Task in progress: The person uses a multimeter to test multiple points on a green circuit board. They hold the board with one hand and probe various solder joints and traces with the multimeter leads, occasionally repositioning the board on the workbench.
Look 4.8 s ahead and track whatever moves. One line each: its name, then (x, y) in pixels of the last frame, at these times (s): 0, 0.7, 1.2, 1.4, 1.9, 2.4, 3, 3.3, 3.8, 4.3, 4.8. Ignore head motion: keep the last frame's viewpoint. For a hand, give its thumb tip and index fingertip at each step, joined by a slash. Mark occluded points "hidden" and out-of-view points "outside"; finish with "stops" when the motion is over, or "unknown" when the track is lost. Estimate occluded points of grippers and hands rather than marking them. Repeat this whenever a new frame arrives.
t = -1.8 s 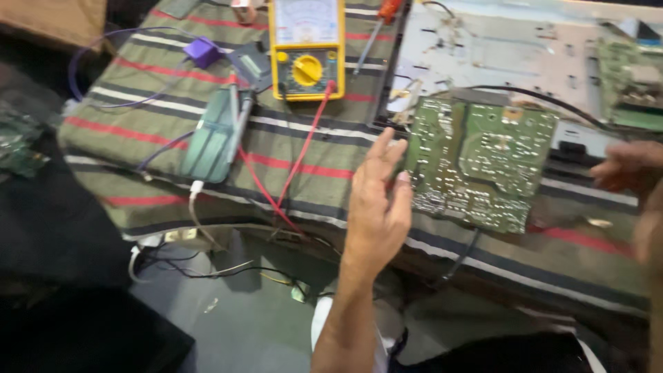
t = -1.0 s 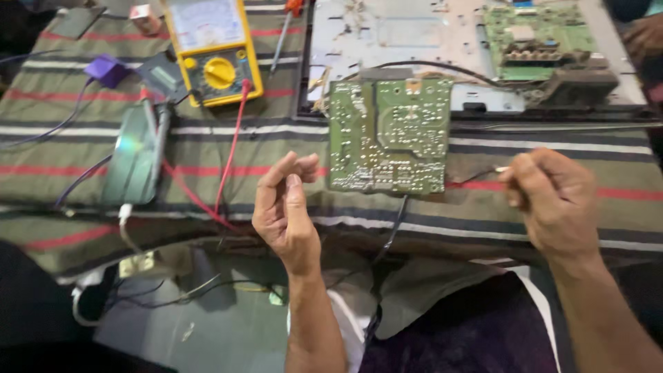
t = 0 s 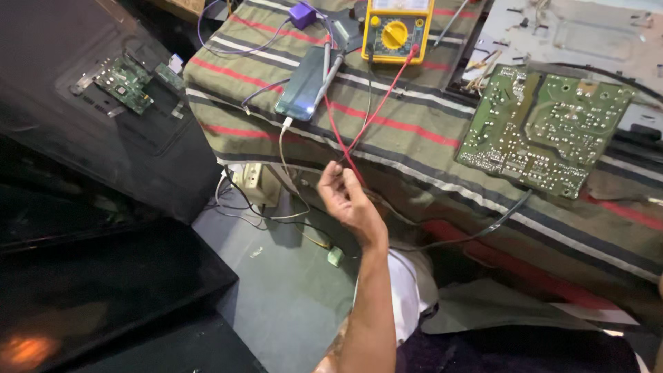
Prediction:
red-tipped grey multimeter probe: (327, 61) (336, 67) (355, 70) (351, 79) (597, 205) (606, 205) (439, 175) (456, 178) (460, 175) (464, 174) (465, 173)
black-tipped grey multimeter probe: (329, 78) (344, 87) (363, 82) (353, 91) (602, 229) (636, 242) outside outside (638, 238) (647, 249) (644, 252)
left hand: (347, 173)/(334, 163) (355, 95)/(337, 99) (390, 91)/(374, 92) (391, 91)/(378, 92) (617, 222)/(613, 186) (641, 195)/outside (521, 113)/(527, 100) (539, 112)/(540, 99) (531, 113)/(534, 106) (538, 114)/(536, 105) (539, 116)/(537, 106)
right hand: (653, 198)/(640, 222) outside outside outside (604, 217)/outside (641, 195)/outside outside outside/(662, 169) (629, 168)/(644, 153) (630, 171)/(638, 168) (624, 172)/(631, 169)

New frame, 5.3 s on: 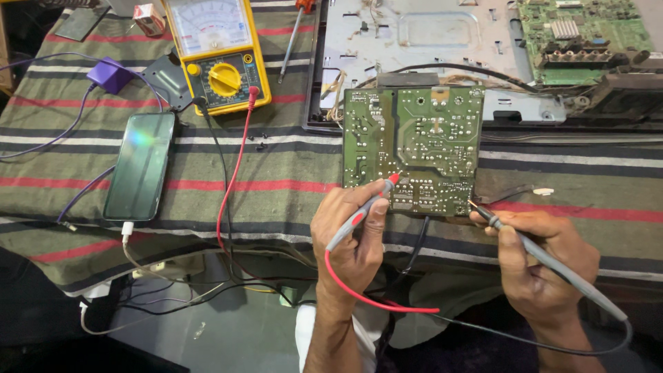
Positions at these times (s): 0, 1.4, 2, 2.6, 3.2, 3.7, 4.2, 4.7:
red-tipped grey multimeter probe: (360, 214) (369, 211) (347, 223) (333, 241) (328, 255) (357, 220) (380, 250) (489, 310)
black-tipped grey multimeter probe: (549, 261) (539, 257) (534, 265) (520, 250) (514, 236) (538, 267) (530, 273) (483, 360)
left hand: (386, 197)/(381, 183) (394, 193)/(391, 182) (368, 207)/(368, 195) (357, 223)/(355, 213) (352, 239)/(349, 229) (377, 205)/(376, 192) (411, 233)/(404, 203) (512, 310)/(502, 248)
right hand: (503, 225)/(509, 219) (493, 218)/(504, 216) (490, 231)/(497, 224) (491, 235)/(500, 227) (489, 218)/(492, 217) (492, 231)/(500, 225) (483, 237)/(505, 227) (476, 288)/(516, 269)

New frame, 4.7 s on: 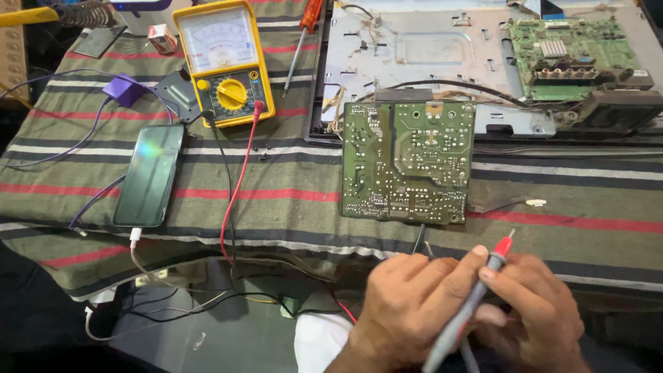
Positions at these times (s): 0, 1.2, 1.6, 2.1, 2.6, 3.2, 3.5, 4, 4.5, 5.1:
red-tipped grey multimeter probe: (469, 304) (535, 253) (528, 255) (543, 245) (534, 249) (532, 253) (528, 254) (515, 246) (512, 252) (531, 248)
black-tipped grey multimeter probe: (467, 354) (355, 229) (371, 221) (374, 219) (371, 220) (366, 224) (360, 228) (342, 241) (347, 235) (369, 221)
left hand: (490, 305)/(479, 247) (394, 205)/(377, 188) (403, 201)/(388, 184) (405, 199)/(396, 184) (402, 200)/(392, 184) (398, 204)/(388, 187) (393, 205)/(383, 190) (372, 216)/(361, 205) (376, 214)/(366, 200) (398, 199)/(388, 187)
right hand: (462, 288)/(496, 268) (504, 230)/(510, 213) (493, 234)/(501, 217) (506, 219)/(504, 216) (497, 219)/(497, 219) (492, 222)/(493, 218) (491, 223)/(490, 219) (491, 237)/(480, 229) (482, 232)/(480, 230) (492, 220)/(492, 215)

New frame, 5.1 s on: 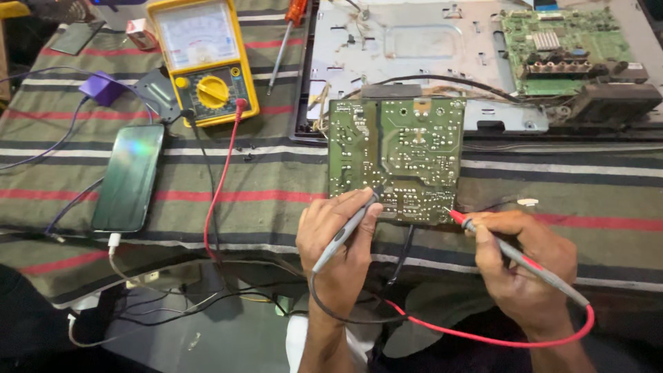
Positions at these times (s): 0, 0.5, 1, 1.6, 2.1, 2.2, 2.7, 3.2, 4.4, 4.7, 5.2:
red-tipped grey multimeter probe: (519, 257) (515, 251) (513, 250) (506, 260) (492, 251) (495, 251) (501, 256) (527, 245) (534, 252) (537, 251) (531, 250)
black-tipped grey multimeter probe: (347, 230) (350, 227) (351, 226) (332, 239) (321, 244) (322, 243) (338, 234) (352, 226) stops
left hand: (378, 206)/(367, 193) (383, 204)/(372, 191) (383, 203)/(372, 190) (365, 212)/(354, 200) (348, 220)/(339, 208) (350, 219)/(341, 207) (369, 208)/(360, 194) (383, 203)/(372, 189) stops
right hand: (478, 226)/(478, 221) (476, 220)/(479, 213) (476, 219)/(480, 216) (472, 232)/(476, 219) (468, 236)/(467, 226) (470, 239)/(469, 226) (468, 223)/(471, 218) (495, 214)/(506, 208) (489, 222)/(495, 218) (492, 223)/(498, 218) (484, 222)/(489, 217)

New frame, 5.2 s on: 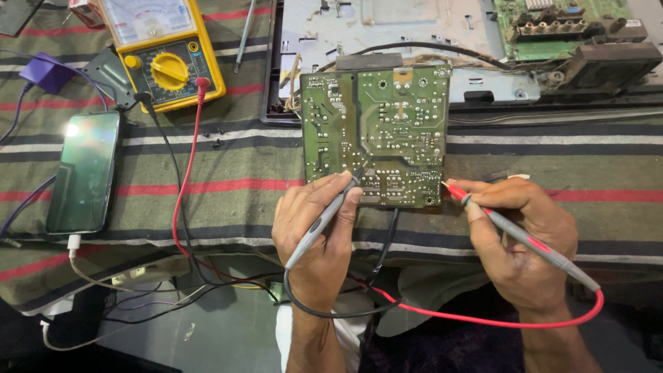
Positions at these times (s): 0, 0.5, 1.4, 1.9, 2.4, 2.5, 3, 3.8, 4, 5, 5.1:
red-tipped grey multimeter probe: (524, 236) (527, 240) (521, 246) (520, 245) (519, 246) (518, 245) (495, 244) (497, 247) (513, 250) (518, 247) (518, 246)
black-tipped grey multimeter probe: (322, 221) (322, 221) (320, 221) (321, 221) (320, 221) (319, 221) (299, 232) (301, 232) (308, 227) (317, 222) (317, 221)
left hand: (359, 190)/(346, 175) (359, 192)/(346, 176) (357, 194)/(344, 178) (356, 193)/(343, 177) (355, 192)/(342, 176) (354, 192)/(341, 177) (334, 201)/(320, 187) (334, 201)/(321, 188) (343, 196)/(330, 182) (354, 192)/(341, 177) (354, 192)/(341, 177)
right hand: (471, 206)/(477, 201) (475, 209)/(479, 207) (471, 212)/(472, 216) (469, 209)/(471, 213) (466, 209)/(467, 215) (466, 210)/(470, 213) (461, 216)/(467, 224) (461, 221)/(464, 224) (464, 220)/(468, 218) (467, 214)/(472, 215) (467, 212)/(469, 213)

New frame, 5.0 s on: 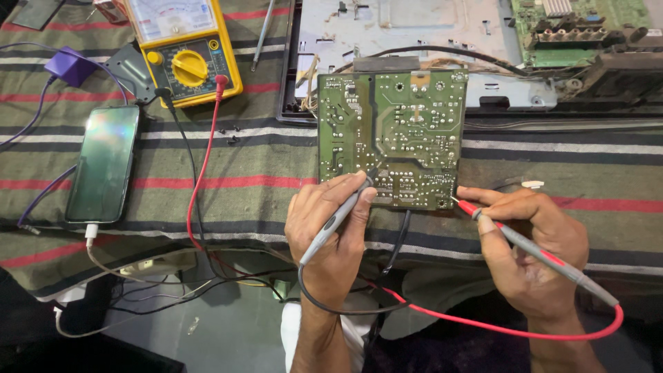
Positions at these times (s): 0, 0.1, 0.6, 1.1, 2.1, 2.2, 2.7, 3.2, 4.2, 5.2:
red-tipped grey multimeter probe: (536, 251) (536, 250) (536, 249) (534, 251) (527, 253) (525, 253) (523, 254) (506, 254) (530, 243) (505, 236)
black-tipped grey multimeter probe: (337, 219) (337, 218) (338, 217) (337, 218) (335, 219) (335, 219) (336, 218) (316, 231) (333, 220) (312, 233)
left hand: (374, 191)/(361, 176) (374, 191)/(361, 176) (375, 191)/(362, 176) (374, 191)/(361, 176) (372, 191)/(359, 176) (372, 192)/(360, 177) (373, 191)/(360, 176) (348, 203)/(337, 187) (368, 194)/(355, 178) (343, 205)/(332, 190)
right hand: (485, 217)/(489, 218) (484, 215)/(487, 216) (484, 214)/(488, 217) (484, 216)/(487, 217) (474, 219)/(482, 217) (474, 219)/(481, 217) (471, 217)/(480, 216) (467, 227)/(476, 222) (481, 208)/(489, 199) (470, 214)/(464, 204)

